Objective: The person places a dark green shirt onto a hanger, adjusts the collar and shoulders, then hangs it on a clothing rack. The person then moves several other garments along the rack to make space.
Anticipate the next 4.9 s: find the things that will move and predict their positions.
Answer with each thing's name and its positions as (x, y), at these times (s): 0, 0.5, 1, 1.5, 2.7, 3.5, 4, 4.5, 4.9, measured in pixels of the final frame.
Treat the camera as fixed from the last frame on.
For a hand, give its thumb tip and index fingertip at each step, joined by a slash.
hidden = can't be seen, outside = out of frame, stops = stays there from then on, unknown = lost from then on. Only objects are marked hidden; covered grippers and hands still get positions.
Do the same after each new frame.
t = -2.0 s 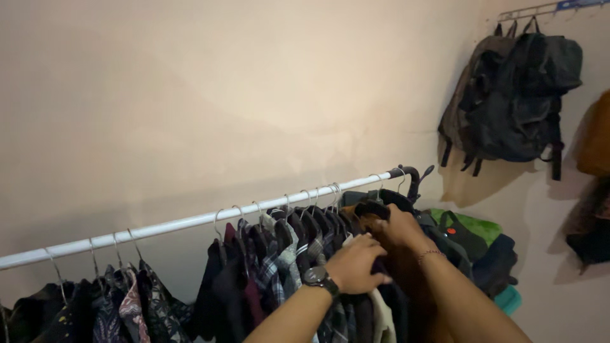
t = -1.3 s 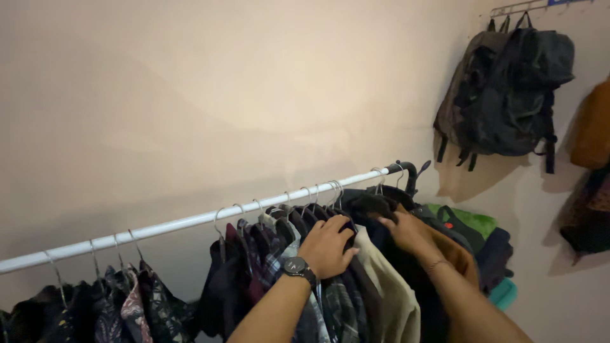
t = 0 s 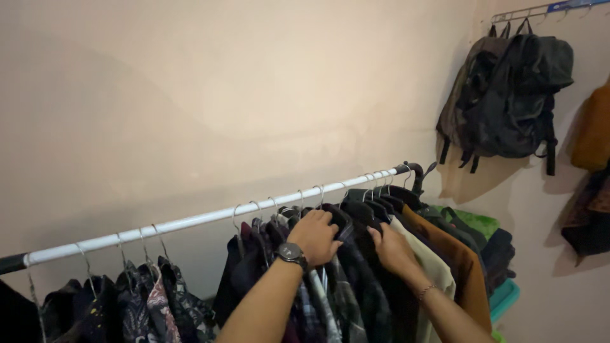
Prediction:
black collared shirt: (238, 281) (238, 281) (238, 281) (238, 281) (237, 311) outside outside outside outside
maroon shirt: (250, 236) (250, 236) (250, 236) (250, 236) (250, 236) (264, 291) (267, 339) outside outside
purple plaid shirt: (303, 310) (303, 310) (296, 331) outside hidden hidden hidden hidden hidden
pale grey patterned shirt: (322, 300) (337, 320) (315, 337) outside outside stops
olive plaid shirt: (345, 295) (365, 307) (365, 307) (377, 331) (329, 340) stops
dark blue plaid shirt: (367, 281) (367, 281) (386, 315) (361, 306) stops
dark brown shirt: (386, 276) (402, 301) (381, 298) stops
cream jacket: (431, 272) (443, 281) (415, 290) stops
dark floral shirt: (189, 305) (189, 305) (189, 305) (189, 305) (189, 305) (189, 305) (189, 305) outside outside
left hand: (340, 245)/(335, 233) (322, 260)/(329, 238) (301, 275)/(310, 261) (304, 277)/(314, 256) (213, 256)/(218, 252) (250, 294)/(263, 280) (269, 292)/(278, 288) (202, 316)/(210, 308) outside/(200, 315)
right hand: (371, 229)/(378, 231) (375, 232)/(386, 228) (368, 251)/(380, 247) (348, 255)/(356, 250) (246, 289)/(259, 270) outside outside outside outside

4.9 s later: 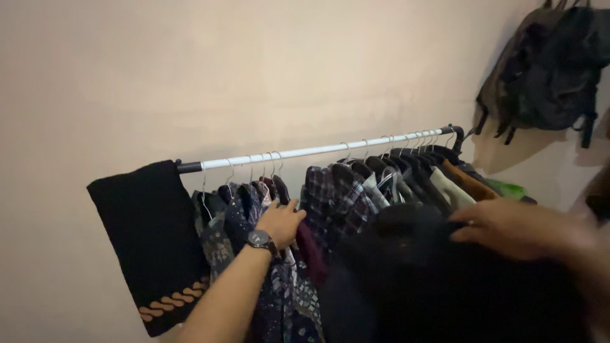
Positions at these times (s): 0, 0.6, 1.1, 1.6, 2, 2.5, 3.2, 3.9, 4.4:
black collared shirt: (419, 281) (352, 249) (334, 240) (353, 216) (356, 225) (347, 235) stops
maroon shirt: (310, 252) (324, 272) (312, 253) (317, 238) (311, 237) (331, 239) stops
dark floral shirt: (303, 295) (307, 290) (296, 266) (301, 249) (301, 249) (312, 252) (307, 236) stops
pink patterned shirt: (288, 276) (288, 276) (289, 268) (286, 242) (289, 244) (290, 249) (274, 228) (289, 232) (289, 232)
navy and white paisley shirt: (278, 291) (278, 291) (277, 277) (278, 263) (279, 266) (273, 258) (255, 255) (273, 224) (279, 212)
navy speckled shirt: (236, 224) (236, 224) (236, 224) (255, 266) (259, 274) (233, 207) (235, 264) (239, 266) (256, 254)
grey and gold batik shirt: (215, 243) (215, 243) (215, 243) (215, 243) (215, 243) (215, 243) (215, 243) (219, 272) (225, 266)
left hand: (294, 236)/(301, 218) (315, 249)/(320, 231) (277, 197)/(277, 191) (272, 201)/(262, 188) (271, 207)/(268, 199) (271, 207)/(267, 202) (241, 202)/(235, 193) (226, 207)/(214, 201) (227, 206)/(218, 208)
right hand: (464, 236)/(458, 235) (349, 193)/(354, 185) (318, 193)/(326, 188) (316, 196)/(321, 198) (306, 198)/(316, 193) (303, 200)/(309, 201) (267, 206)/(276, 201) (240, 224)/(248, 216) (252, 223)/(260, 223)

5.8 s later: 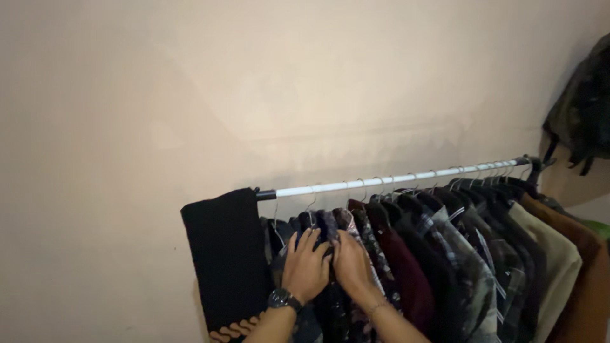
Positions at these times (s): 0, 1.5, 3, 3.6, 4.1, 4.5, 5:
black collared shirt: (437, 281) (437, 281) (411, 230) (422, 247) (445, 267) (451, 266) (452, 225)
maroon shirt: (408, 281) (427, 278) (413, 278) (415, 282) (401, 237) stops
purple plaid shirt: (446, 252) (446, 252) (449, 243) (448, 226) (439, 223) (461, 255) (456, 274)
pale grey patterned shirt: (472, 272) (472, 272) (472, 272) (494, 273) (472, 246) (450, 225) (463, 267)
black shirt with white stripes: (489, 262) (489, 262) (489, 262) (489, 262) (489, 262) (489, 262) (472, 223)
dark floral shirt: (383, 267) (382, 274) (372, 242) stops
pink patterned shirt: (367, 262) (370, 282) (357, 246) stops
navy and white paisley shirt: (334, 233) (335, 240) (338, 249) stops
navy speckled shirt: (329, 300) (309, 250) stops
left hand: (327, 256)/(326, 243) (356, 271)/(365, 250) (389, 248)/(399, 228) (402, 239)/(401, 230) (435, 251)/(429, 232) (433, 241)/(446, 224) (442, 238)/(446, 227)
right hand: (337, 241)/(339, 235) (382, 254)/(388, 241) (416, 235)/(420, 234) (433, 232)/(445, 224) (442, 232)/(444, 233) (456, 234)/(457, 238) (463, 236)/(470, 233)

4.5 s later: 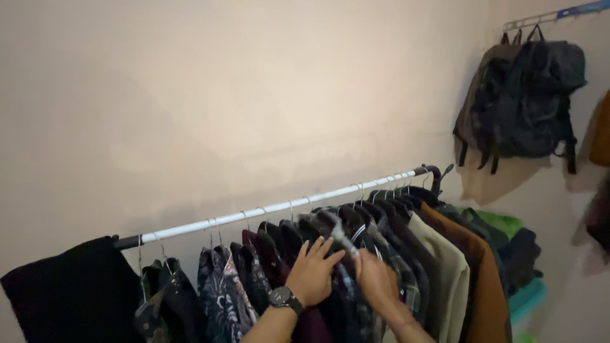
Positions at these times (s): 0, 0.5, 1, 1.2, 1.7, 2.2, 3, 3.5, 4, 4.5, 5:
black collared shirt: (329, 305) (299, 269) stops
purple plaid shirt: (347, 286) (346, 307) (342, 302) (340, 306) (329, 269) stops
pale grey patterned shirt: (348, 248) (364, 292) (365, 290) (366, 298) (386, 295) stops
black shirt with white stripes: (367, 243) (359, 246) (359, 246) (356, 245) outside stops
olive plaid shirt: (402, 276) (402, 276) (402, 276) (402, 276) (390, 287) (410, 315) (417, 338) outside (401, 272) stops
dark blue plaid shirt: (417, 267) (417, 267) (417, 267) (417, 267) (417, 267) (417, 267) (417, 267) (417, 267) (428, 324) (435, 330) outside
left hand: (329, 270)/(341, 248) (341, 264)/(346, 250) (341, 263)/(343, 253) (339, 263)/(343, 250) (378, 265)/(385, 262) (375, 269)/(382, 266) (398, 297)/(397, 296) (399, 304)/(400, 297) (415, 288)/(412, 287) (422, 284)/(413, 282) (439, 319)/(428, 313)
right hand: (355, 256)/(359, 260) (361, 258)/(369, 253) (367, 252)/(371, 252) (360, 259)/(365, 260) (390, 304)/(394, 291) outside outside outside outside/(452, 341) outside outside

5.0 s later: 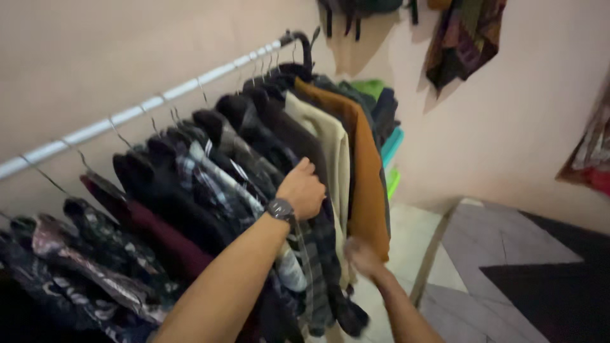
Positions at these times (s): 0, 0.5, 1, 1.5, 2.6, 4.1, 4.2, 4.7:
dark blue plaid shirt: (319, 233) (293, 151) stops
dark brown shirt: (300, 143) (298, 149) (320, 181) (354, 218) (318, 231) (304, 147) stops
cream jacket: (331, 148) (331, 148) (331, 148) (331, 148) (328, 164) (366, 189) (365, 203) (354, 217)
navy jacket: (329, 114) (329, 114) (329, 114) (329, 114) (329, 114) (329, 114) (329, 114) (333, 143)
left hand: (320, 196)/(311, 195) (320, 172)/(323, 165) (308, 171)/(317, 153) (299, 166)/(302, 159) (308, 181)/(304, 177) (321, 162)/(324, 163) (319, 164)/(320, 164) (347, 195)/(339, 188)
right hand: (349, 247)/(351, 241) (334, 209)/(335, 203) (337, 211)/(341, 202) (403, 233)/(412, 226) (348, 190)/(350, 192) (417, 253)/(413, 248) (418, 256)/(415, 251) (343, 190)/(353, 175)

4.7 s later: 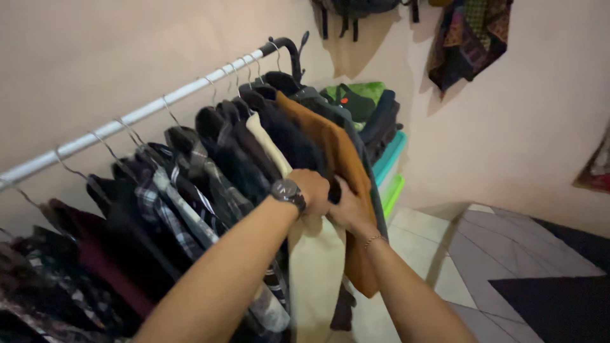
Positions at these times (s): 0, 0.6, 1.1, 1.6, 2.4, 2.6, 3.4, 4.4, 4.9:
cream jacket: (313, 248) (313, 242) (364, 225) (294, 145) stops
navy jacket: (303, 152) (351, 178) (360, 173) (367, 212) (347, 253) stops
mustard brown jacket: (348, 167) (348, 167) (348, 167) (348, 167) (354, 197) (370, 200) (367, 209) (361, 211) (361, 211)
dark green shirt: (345, 124) (345, 124) (345, 124) (345, 124) (345, 124) (345, 124) (345, 124) (407, 177) (401, 194)
left hand: (321, 209)/(314, 198) (327, 213)/(326, 207) (341, 195)/(340, 192) (341, 193)/(354, 168) (355, 189)/(356, 182) (348, 185)/(350, 178) (341, 178)/(337, 178) (364, 151)/(364, 153) (361, 148)/(361, 152)
right hand: (321, 199)/(333, 181) (388, 194)/(393, 186) (403, 202)/(406, 195) (397, 248)/(399, 242) (346, 228)/(351, 211) (388, 224)/(392, 214) (428, 299)/(431, 298) (436, 212)/(436, 206) (473, 297)/(472, 293)

